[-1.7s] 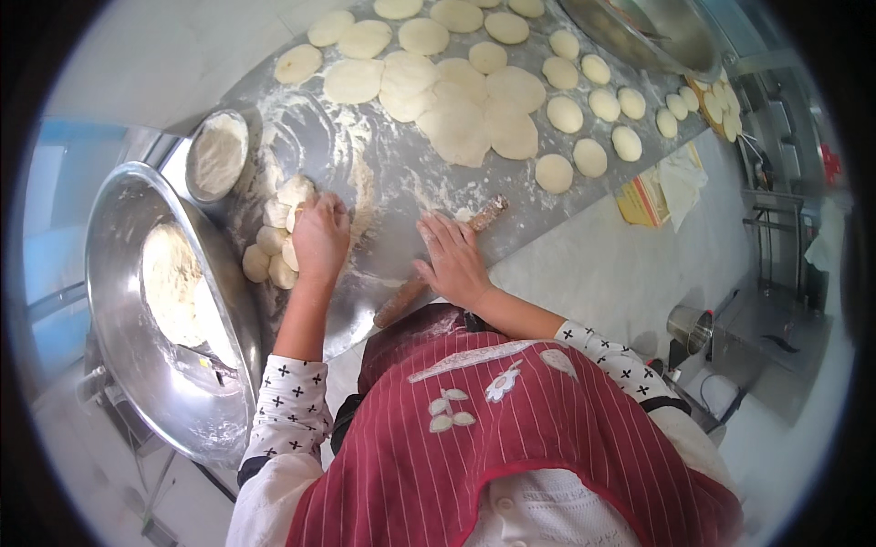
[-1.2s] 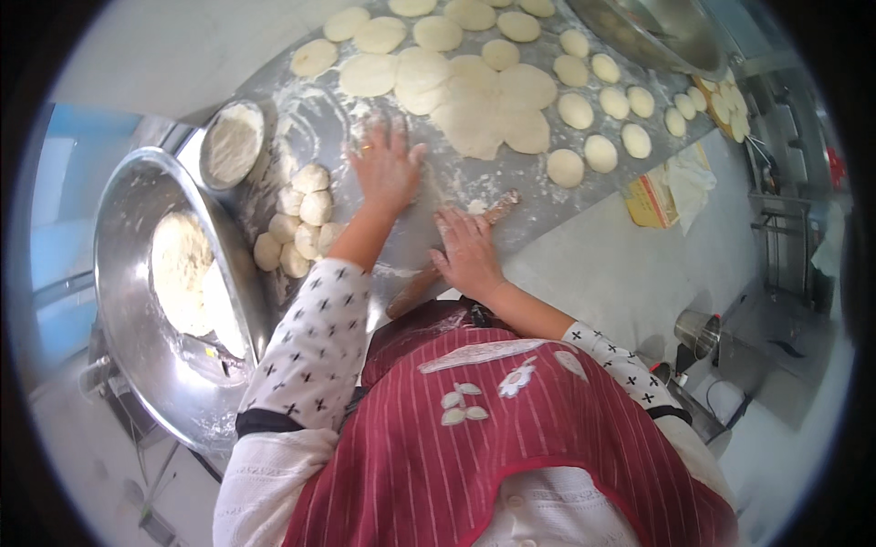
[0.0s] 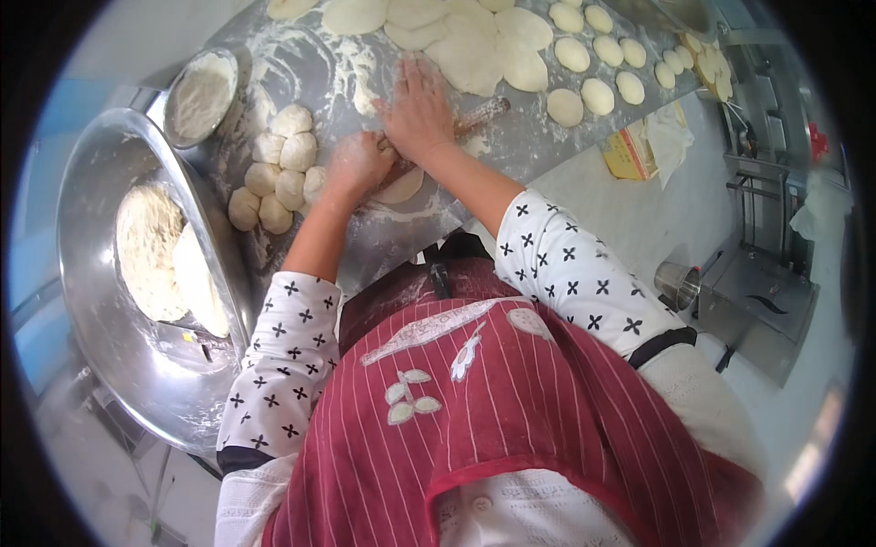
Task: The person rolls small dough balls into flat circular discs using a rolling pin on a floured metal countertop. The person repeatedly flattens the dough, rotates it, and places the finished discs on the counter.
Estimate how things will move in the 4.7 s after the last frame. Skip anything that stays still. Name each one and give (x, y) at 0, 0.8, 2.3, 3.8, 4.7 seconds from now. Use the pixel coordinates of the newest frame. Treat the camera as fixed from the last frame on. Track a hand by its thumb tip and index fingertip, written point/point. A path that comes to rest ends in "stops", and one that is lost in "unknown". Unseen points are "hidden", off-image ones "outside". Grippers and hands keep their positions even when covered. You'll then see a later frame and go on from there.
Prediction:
wooden rolling pin: (433, 145) (456, 193) (459, 189) (438, 147) (436, 128)
white dough piece: (397, 182) (414, 174) (380, 56) stops
white dough piece: (318, 185) (318, 185) (399, 142) (409, 169) (409, 162)
left hand: (393, 150)/(382, 154) (397, 165)/(388, 158) (383, 130)/(371, 114) (392, 134)/(380, 129) (386, 137)/(376, 133)
right hand: (381, 109)/(411, 69) (422, 159)/(444, 117) (437, 184)/(448, 145) (393, 112)/(420, 70) (383, 87)/(404, 52)

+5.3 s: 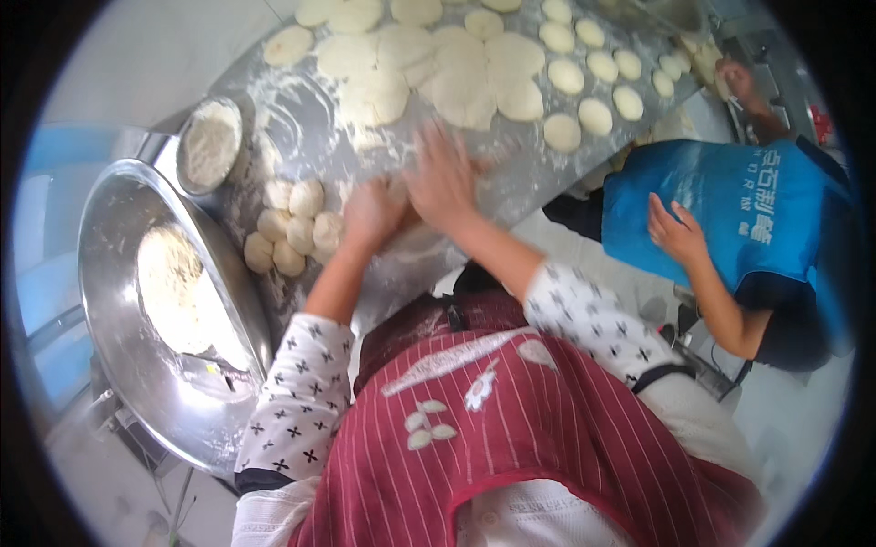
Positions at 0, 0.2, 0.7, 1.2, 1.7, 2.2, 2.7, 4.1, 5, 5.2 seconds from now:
wooden rolling pin: (431, 200) (465, 223) (458, 216) (459, 218) (467, 209) (457, 197) (447, 184) (468, 222) (467, 214) (470, 211)
white dough piece: (408, 223) (384, 156) (323, 88) stops
white dough piece: (307, 198) (307, 198) (324, 176) (374, 182) (422, 189) (409, 189) (405, 190) (375, 158) (317, 127) (317, 127)
white dough piece: (279, 194) (279, 194) (279, 194) (279, 194) (279, 194) (279, 194) (279, 194) (279, 194) (406, 197) (404, 185)
left hand: (400, 189)/(384, 181) (378, 143)/(357, 132) (336, 179)/(325, 168) (376, 128)/(338, 113) (409, 173)/(401, 163) (413, 191)/(393, 191) (406, 189)/(399, 186) (357, 168)/(337, 154) (415, 144)/(389, 117) (403, 136)/(384, 122)
right hand: (401, 173)/(420, 132) (451, 229)/(465, 187) (437, 213)/(447, 175) (435, 210)/(444, 171) (428, 183)/(452, 137) (424, 175)/(441, 134) (409, 156)/(429, 113) (450, 224)/(460, 185) (438, 209)/(451, 169) (440, 210)/(456, 168)

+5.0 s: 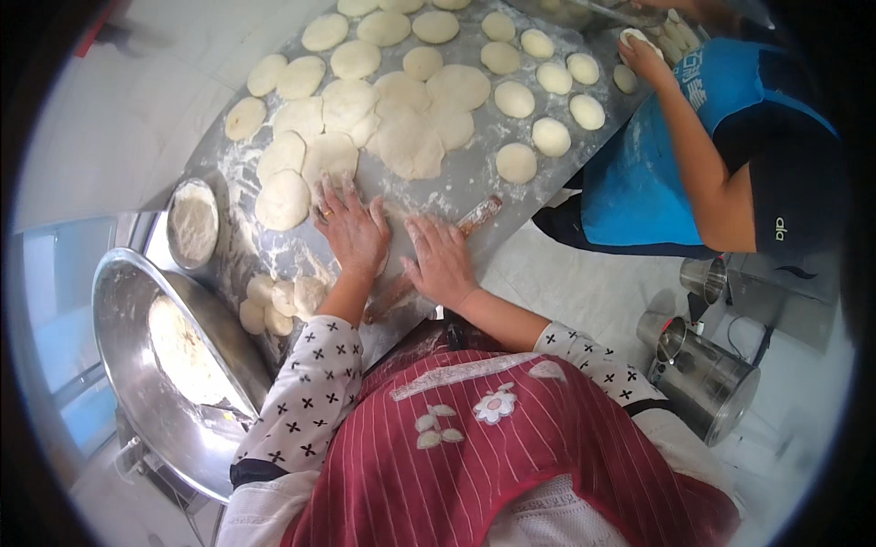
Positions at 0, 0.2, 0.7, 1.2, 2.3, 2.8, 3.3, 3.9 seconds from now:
wooden rolling pin: (434, 260) (436, 256) (420, 237) (423, 218) (413, 224) (433, 266) stops
white dough piece: (374, 253) (372, 239) (389, 279) (400, 246) (392, 260) (361, 177) stops
white dough piece: (309, 294) (309, 294) (309, 294) (309, 294) (309, 294) (287, 298) (321, 279) (362, 256)
left hand: (376, 200)/(348, 178) (365, 192)/(346, 181) (382, 236)/(371, 224) (383, 229)/(378, 222) (370, 231)/(364, 228) (328, 289)/(317, 275) (313, 218)/(282, 215) (349, 244)/(339, 235)
right hand: (405, 259)/(412, 219) (408, 259)/(417, 217) (379, 221)/(397, 177) (369, 191)/(390, 145) (358, 201)/(374, 158) (412, 262)/(416, 224) (408, 264)/(414, 226) (408, 260)/(416, 217)

